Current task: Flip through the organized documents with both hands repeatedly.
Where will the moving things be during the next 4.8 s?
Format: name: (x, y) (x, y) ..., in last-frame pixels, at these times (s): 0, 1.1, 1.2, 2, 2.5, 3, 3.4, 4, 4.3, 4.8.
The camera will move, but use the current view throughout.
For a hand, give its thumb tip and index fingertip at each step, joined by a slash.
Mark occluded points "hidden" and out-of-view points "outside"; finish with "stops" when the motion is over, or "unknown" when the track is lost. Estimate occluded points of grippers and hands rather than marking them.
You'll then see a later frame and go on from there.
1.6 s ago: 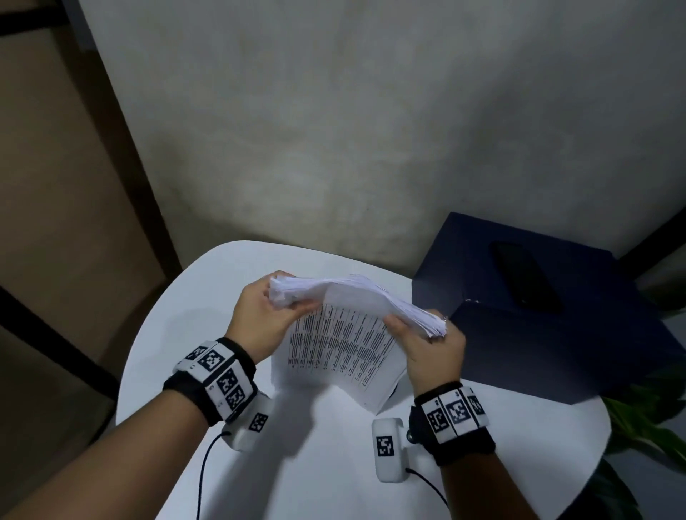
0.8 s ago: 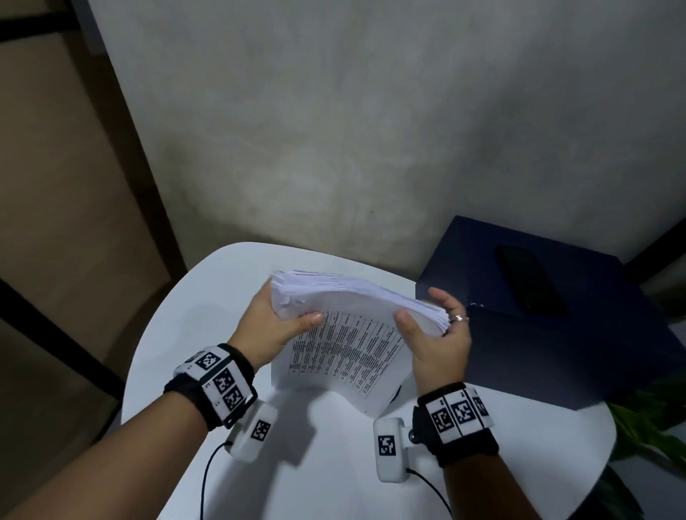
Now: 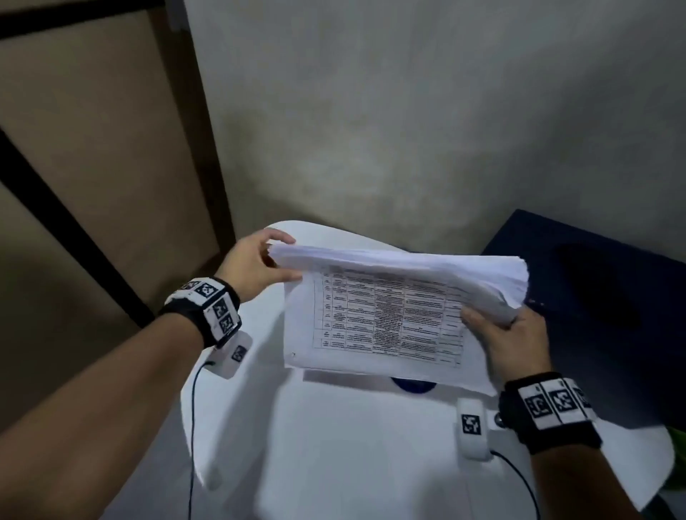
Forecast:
stack of printed white papers: (394, 316) (388, 337) (388, 336) (384, 324) (385, 347) (391, 336) (398, 338) (398, 337) (396, 335) (392, 329)
left hand: (299, 278)/(294, 250) (327, 298)/(327, 296) (322, 292)/(328, 296) (336, 299)/(350, 281) (328, 308)/(340, 297) (324, 296)/(323, 292) (343, 322)/(330, 309) (327, 306)/(337, 304) (327, 305)/(336, 302) (342, 308)/(349, 292)
right hand: (460, 314)/(466, 299) (476, 345)/(478, 342) (476, 344)/(475, 341) (422, 363)/(447, 323) (459, 353)/(459, 328) (464, 349)/(474, 344) (479, 352)/(493, 346) (477, 352)/(480, 357) (474, 349)/(475, 346) (448, 348)/(466, 332)

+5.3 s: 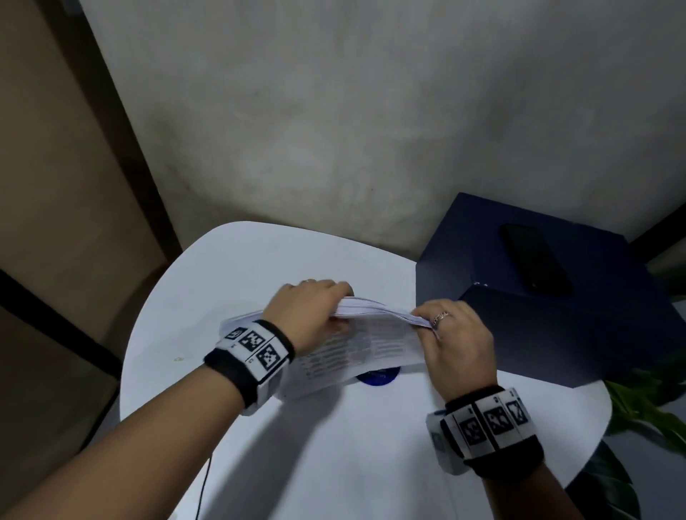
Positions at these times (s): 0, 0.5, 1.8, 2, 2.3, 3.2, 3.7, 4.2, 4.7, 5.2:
stack of printed white papers: (343, 345) (377, 280) (352, 325) (349, 323) (362, 307) (341, 336) (343, 349) (344, 348) (341, 351) (331, 393)
left hand: (347, 316)/(347, 292) (323, 290)/(320, 276) (306, 280)/(284, 238) (316, 290)/(298, 261) (344, 278)/(316, 205) (283, 338)/(275, 320) (269, 317)/(266, 306) (284, 329)/(269, 309) (269, 325)/(261, 316) (266, 369)/(261, 358)
right hand: (420, 321)/(413, 316) (414, 304)/(430, 291) (432, 286)/(453, 274) (385, 313)/(409, 298) (388, 293)/(397, 285) (402, 375)/(412, 369) (427, 351)/(439, 341) (406, 377)/(444, 347) (412, 362)/(421, 358) (394, 394)/(401, 392)

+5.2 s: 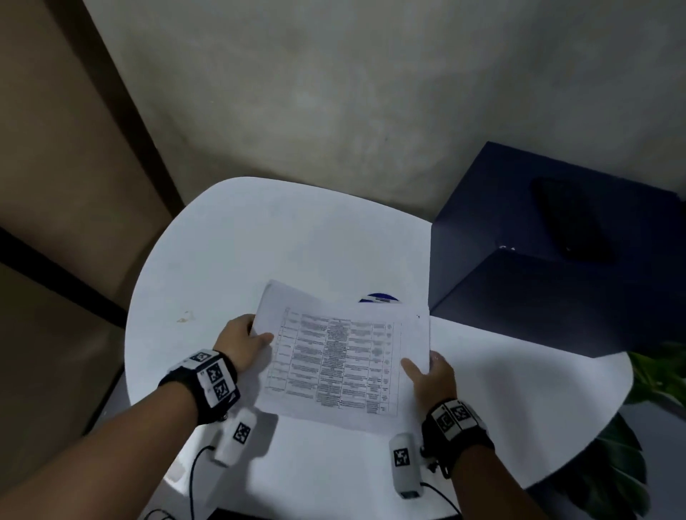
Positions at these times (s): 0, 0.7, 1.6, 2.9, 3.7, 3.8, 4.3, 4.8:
stack of printed white papers: (338, 358) (349, 308) (351, 317) (338, 356) (365, 265) (360, 295) (361, 296) (353, 304)
left hand: (271, 332)/(266, 321) (268, 285)/(279, 261) (267, 298)/(274, 280) (271, 347)/(253, 333) (307, 265)/(300, 247) (321, 296)/(303, 263) (286, 217)/(285, 197) (308, 275)/(298, 264)
right hand: (403, 361)/(411, 358) (433, 322)/(438, 300) (433, 338)/(439, 312) (405, 369)/(411, 363) (409, 284)/(421, 274) (395, 302)/(417, 289) (440, 259)/(470, 246) (393, 295)/(409, 286)

